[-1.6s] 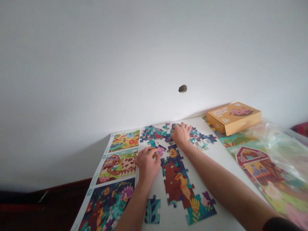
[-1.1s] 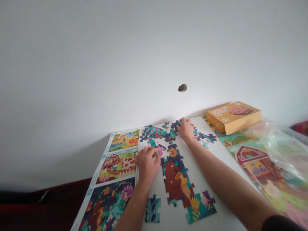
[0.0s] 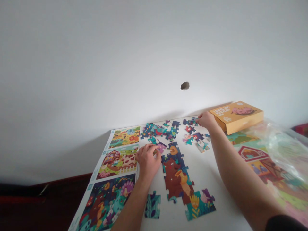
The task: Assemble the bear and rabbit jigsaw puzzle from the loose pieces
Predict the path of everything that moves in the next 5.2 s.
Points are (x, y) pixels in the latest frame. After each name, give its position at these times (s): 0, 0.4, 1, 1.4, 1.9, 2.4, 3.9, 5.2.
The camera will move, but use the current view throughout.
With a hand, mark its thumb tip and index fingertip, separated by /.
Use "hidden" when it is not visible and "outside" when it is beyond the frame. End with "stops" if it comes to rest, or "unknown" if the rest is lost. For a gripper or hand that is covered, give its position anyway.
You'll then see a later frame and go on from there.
right hand: (197, 122)/(198, 121) (201, 109)/(203, 111) (204, 142)/(205, 143) (195, 138)/(196, 137) (189, 136)/(185, 134) (177, 140)/(174, 135) (166, 153)/(163, 146) (165, 127)/(165, 122)

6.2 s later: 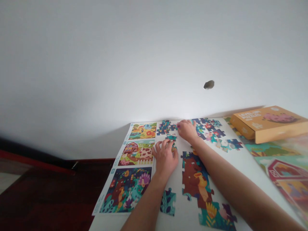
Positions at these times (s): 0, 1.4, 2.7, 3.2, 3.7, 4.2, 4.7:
right hand: (178, 128)/(175, 126) (177, 128)/(175, 122) (172, 130)/(173, 127) (173, 129)/(172, 124) (173, 126)/(175, 123) (178, 126)/(177, 126) (182, 126)/(180, 127)

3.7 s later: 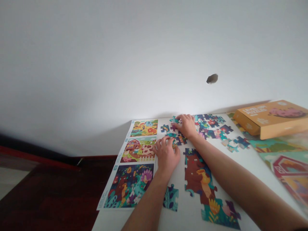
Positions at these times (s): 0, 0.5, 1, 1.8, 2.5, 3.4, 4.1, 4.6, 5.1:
left hand: (175, 147)/(174, 139) (174, 147)/(171, 139) (174, 146)/(174, 142) (179, 149)/(183, 142) stops
right hand: (175, 122)/(177, 120) (180, 122)/(179, 123) (183, 123)/(181, 124) (204, 132)/(200, 129) (197, 133)/(194, 131) (196, 131)/(194, 127) (187, 130)/(181, 125) (188, 127)/(186, 123) (191, 127)/(187, 125)

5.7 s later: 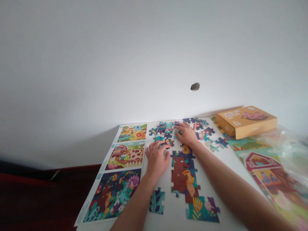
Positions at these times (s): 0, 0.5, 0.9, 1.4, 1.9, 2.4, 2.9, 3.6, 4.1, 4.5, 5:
left hand: (166, 152)/(170, 148) (166, 152)/(170, 148) (166, 152)/(170, 148) (166, 152)/(170, 147) (176, 159)/(180, 156) (178, 161)/(181, 156) stops
right hand: (177, 131)/(175, 127) (183, 127)/(183, 127) (180, 129)/(178, 126) (175, 131)/(174, 127) (175, 130)/(175, 125) (174, 133)/(173, 125) stops

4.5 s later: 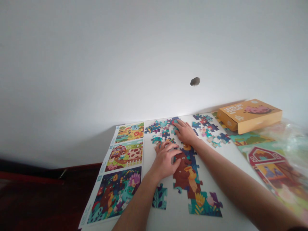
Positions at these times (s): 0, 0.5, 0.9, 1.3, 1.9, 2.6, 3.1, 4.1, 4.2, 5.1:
left hand: (179, 159)/(183, 154) (180, 159)/(183, 154) (180, 158)/(185, 155) (174, 154)/(181, 152) (153, 150)/(156, 142) (157, 148)/(160, 142) (161, 147)/(163, 142) (161, 152)/(170, 141) stops
right hand: (176, 130)/(174, 123) (176, 130)/(173, 123) (177, 130)/(174, 123) (169, 137)/(164, 134) (171, 135)/(169, 132) (175, 133)/(169, 132) (180, 134)/(172, 135) (166, 124)/(166, 121) (169, 123)/(169, 121) (166, 128)/(159, 125)

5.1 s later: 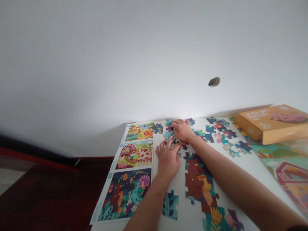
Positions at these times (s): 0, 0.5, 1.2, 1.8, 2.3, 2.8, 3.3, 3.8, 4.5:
red and teal puzzle piece: hidden hidden hidden (197, 124) (202, 121) (190, 124) stops
right hand: (176, 129)/(170, 126) (183, 126)/(184, 122) (191, 125)/(185, 123) (194, 125)/(195, 121) (203, 121)/(203, 120) (197, 123)/(193, 122) (201, 138)/(202, 130) (196, 124)/(193, 118) (209, 139)/(206, 137)

